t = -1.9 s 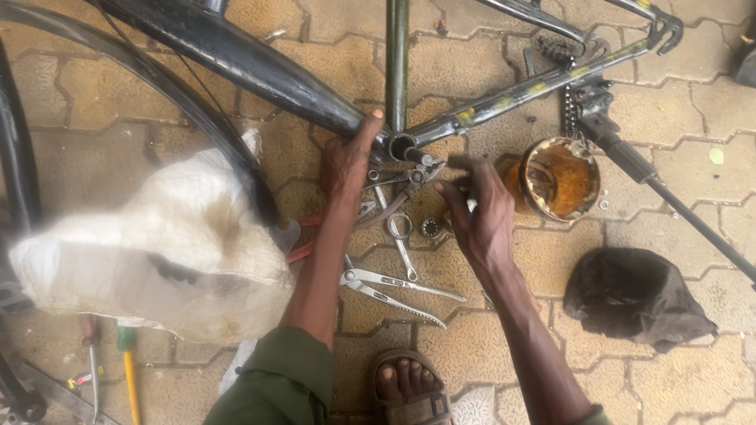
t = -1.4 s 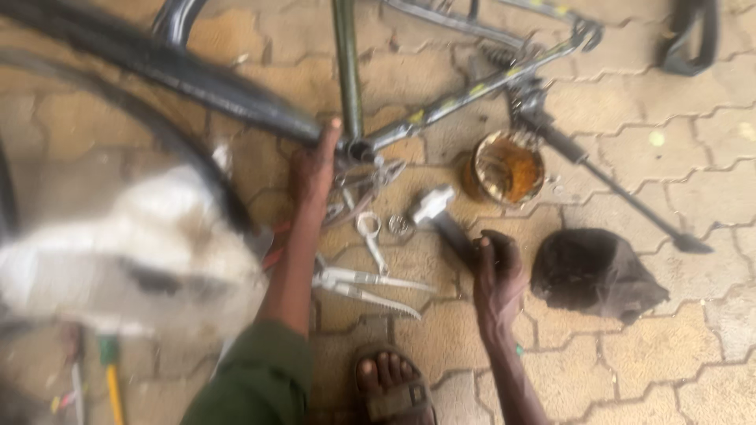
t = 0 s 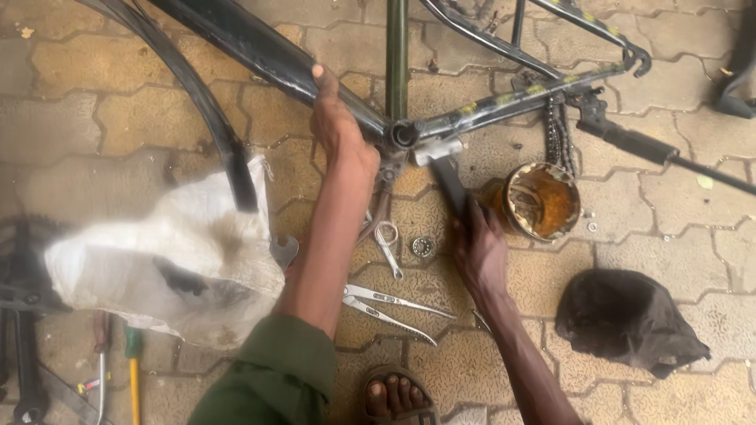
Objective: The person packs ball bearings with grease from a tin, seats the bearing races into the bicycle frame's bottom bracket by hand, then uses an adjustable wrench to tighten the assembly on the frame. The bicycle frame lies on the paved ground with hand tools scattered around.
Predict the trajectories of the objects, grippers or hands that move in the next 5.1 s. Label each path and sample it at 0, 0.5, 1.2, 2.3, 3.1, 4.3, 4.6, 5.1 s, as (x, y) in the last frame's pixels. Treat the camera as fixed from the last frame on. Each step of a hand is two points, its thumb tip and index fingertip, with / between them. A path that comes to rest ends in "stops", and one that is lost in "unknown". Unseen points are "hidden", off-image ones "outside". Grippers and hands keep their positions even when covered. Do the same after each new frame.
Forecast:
dark bicycle frame: (396, 114) (394, 133) stops
hammer: (449, 177) (439, 169) (411, 212) stops
bearing cup with ball bearings: (422, 247) (422, 247) hidden (465, 180) (422, 147) (405, 154) stops
left hand: (317, 68)/(340, 80) (326, 103)/(332, 115) (402, 204)/(365, 163) (376, 162)/(396, 157) (357, 154)/(379, 153) (361, 154)/(388, 151) stops
right hand: (464, 218)/(471, 197) (451, 199)/(459, 173) (418, 251)/(415, 234) (492, 177)/(481, 175) (432, 161)/(438, 138) (420, 161)/(413, 148) (422, 160)/(417, 152) (414, 159)/(424, 150)

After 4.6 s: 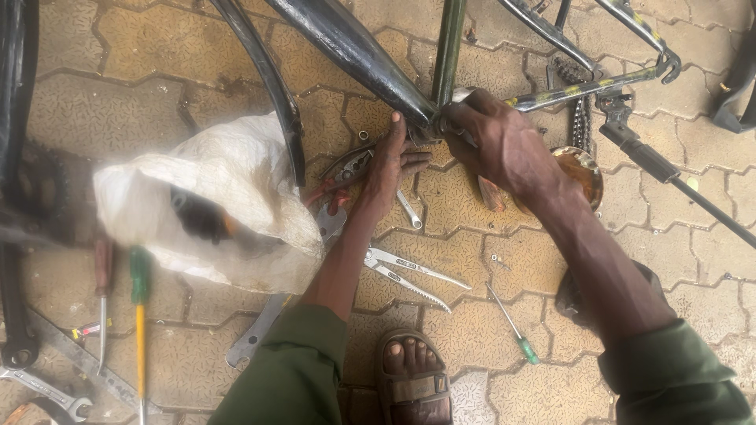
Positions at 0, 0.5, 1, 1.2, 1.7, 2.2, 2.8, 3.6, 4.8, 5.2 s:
left hand: (394, 117)/(404, 121) (396, 113)/(409, 118) (398, 114)/(413, 119) (398, 115)/(410, 118) (398, 117)/(410, 120) (397, 116)/(423, 125) (394, 114)/(412, 121) (395, 115)/(415, 120) stops
right hand: (452, 131)/(447, 123) (445, 130)/(454, 121) (457, 136)/(451, 126) (456, 136)/(449, 125) (455, 132)/(456, 126) (441, 131)/(463, 125) (446, 129)/(450, 125) (446, 130)/(460, 125) (445, 125)/(470, 143) (442, 115)/(473, 136)

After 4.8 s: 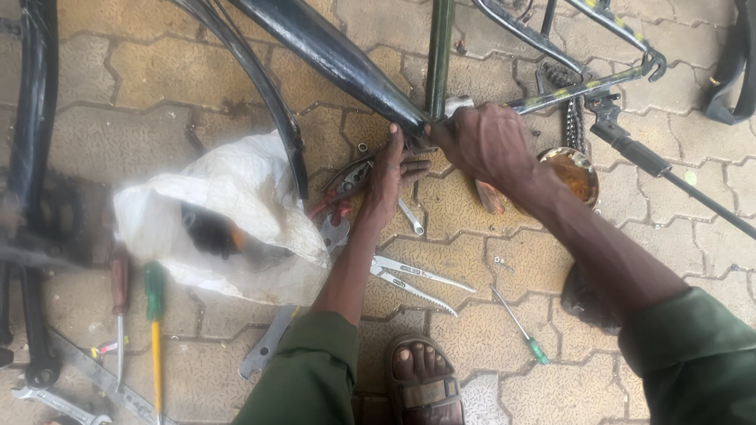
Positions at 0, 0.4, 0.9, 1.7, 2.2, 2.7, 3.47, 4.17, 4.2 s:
dark cloth rag: (586, 300) (586, 300) (586, 300) (586, 300) (586, 300) (586, 300) (586, 300) (626, 283) (628, 282)
left hand: (392, 127)/(415, 132) (390, 127)/(417, 132) (390, 127)/(416, 131) (393, 125)/(415, 130) (395, 123)/(416, 130) (394, 124)/(420, 130) (381, 135)/(405, 135) (349, 129)/(344, 131) (356, 128)/(349, 131)
right hand: (441, 133)/(467, 149) (438, 124)/(469, 142) (434, 130)/(471, 149) (448, 140)/(465, 130) (448, 137)/(464, 130) (442, 136)/(444, 123) (441, 180)/(455, 132) (609, 270)/(633, 277) (613, 268)/(641, 268)

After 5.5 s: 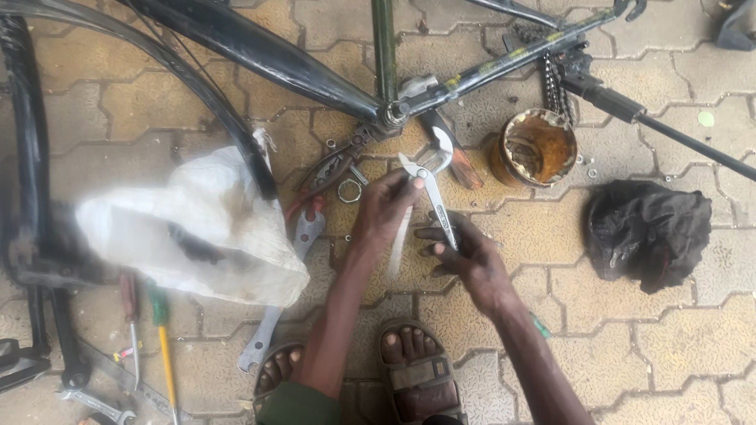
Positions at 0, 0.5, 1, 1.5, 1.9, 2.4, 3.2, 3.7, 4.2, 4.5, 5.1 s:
bearing cup with ball bearings: (395, 114) (395, 114) (395, 114) (395, 114) (395, 114) (395, 114) (401, 119) (407, 123) (411, 126) (403, 121) (405, 124)
silver adjustable pliers: (423, 198) (428, 197) (419, 196) (424, 187) (423, 171) (414, 167) (411, 166) (420, 171) (423, 172) (366, 161) (376, 167)
left hand: (420, 177)/(415, 198) (418, 184)/(414, 201) (417, 182)/(415, 197) (411, 175)/(413, 184) (320, 110)/(337, 67) (321, 119)/(329, 86) (321, 117)/(320, 104) (321, 111)/(323, 111) (339, 113)/(339, 91) (330, 119)/(328, 107) (336, 113)/(336, 98)
right hand: (441, 249)/(445, 210) (439, 249)/(437, 210) (422, 242)/(405, 226) (431, 226)/(410, 216) (438, 210)/(411, 202) (433, 209)/(405, 203) (414, 197)/(385, 228) (409, 214)/(404, 232) (411, 217)/(403, 226) (329, 183)/(329, 199) (350, 190)/(348, 199)

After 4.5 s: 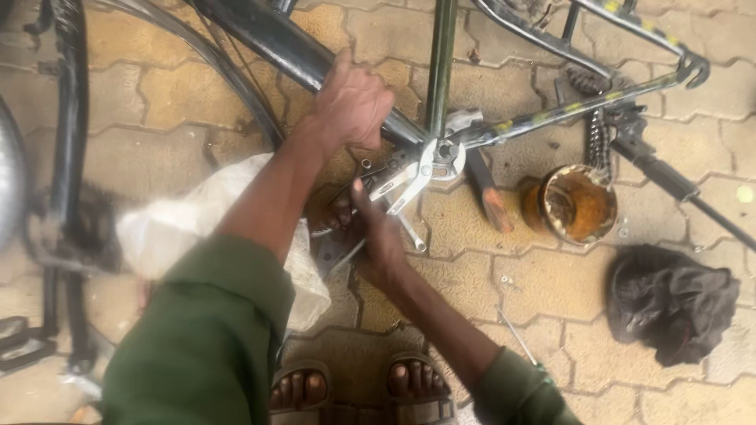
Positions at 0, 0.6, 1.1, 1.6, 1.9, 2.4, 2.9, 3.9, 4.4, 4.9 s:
silver adjustable pliers: (402, 189) (408, 194) (394, 183) (445, 201) (403, 191) (447, 201) (456, 202) (415, 202) (407, 198) (430, 199)
right hand: (356, 199)/(352, 213) (374, 208)/(370, 215) (356, 192)/(344, 203) (461, 206)/(428, 226) (372, 177)/(363, 199) (445, 197)/(413, 225) (455, 202)/(435, 245) (408, 199)/(388, 207) (391, 193)/(379, 206) (413, 185)/(404, 186)

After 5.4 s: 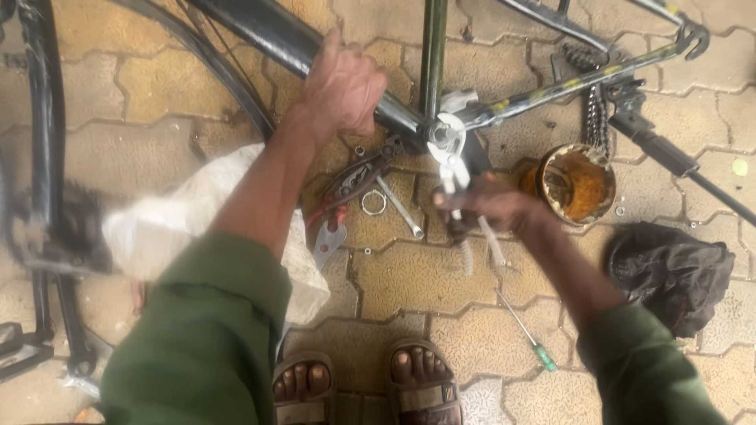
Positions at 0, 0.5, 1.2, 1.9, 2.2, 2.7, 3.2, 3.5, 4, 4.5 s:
silver adjustable pliers: (456, 183) (456, 186) (387, 168) (407, 184) (445, 185) (459, 183) (444, 188) (409, 184) (435, 186) (460, 179)
right hand: (426, 204)/(442, 227) (437, 198)/(432, 211) (376, 141)/(358, 141) (392, 165)/(386, 169) (415, 186)/(418, 196) (438, 189)/(441, 209) (418, 179)/(415, 193) (389, 147)/(391, 157) (403, 159)/(412, 174) (433, 183)/(442, 206)

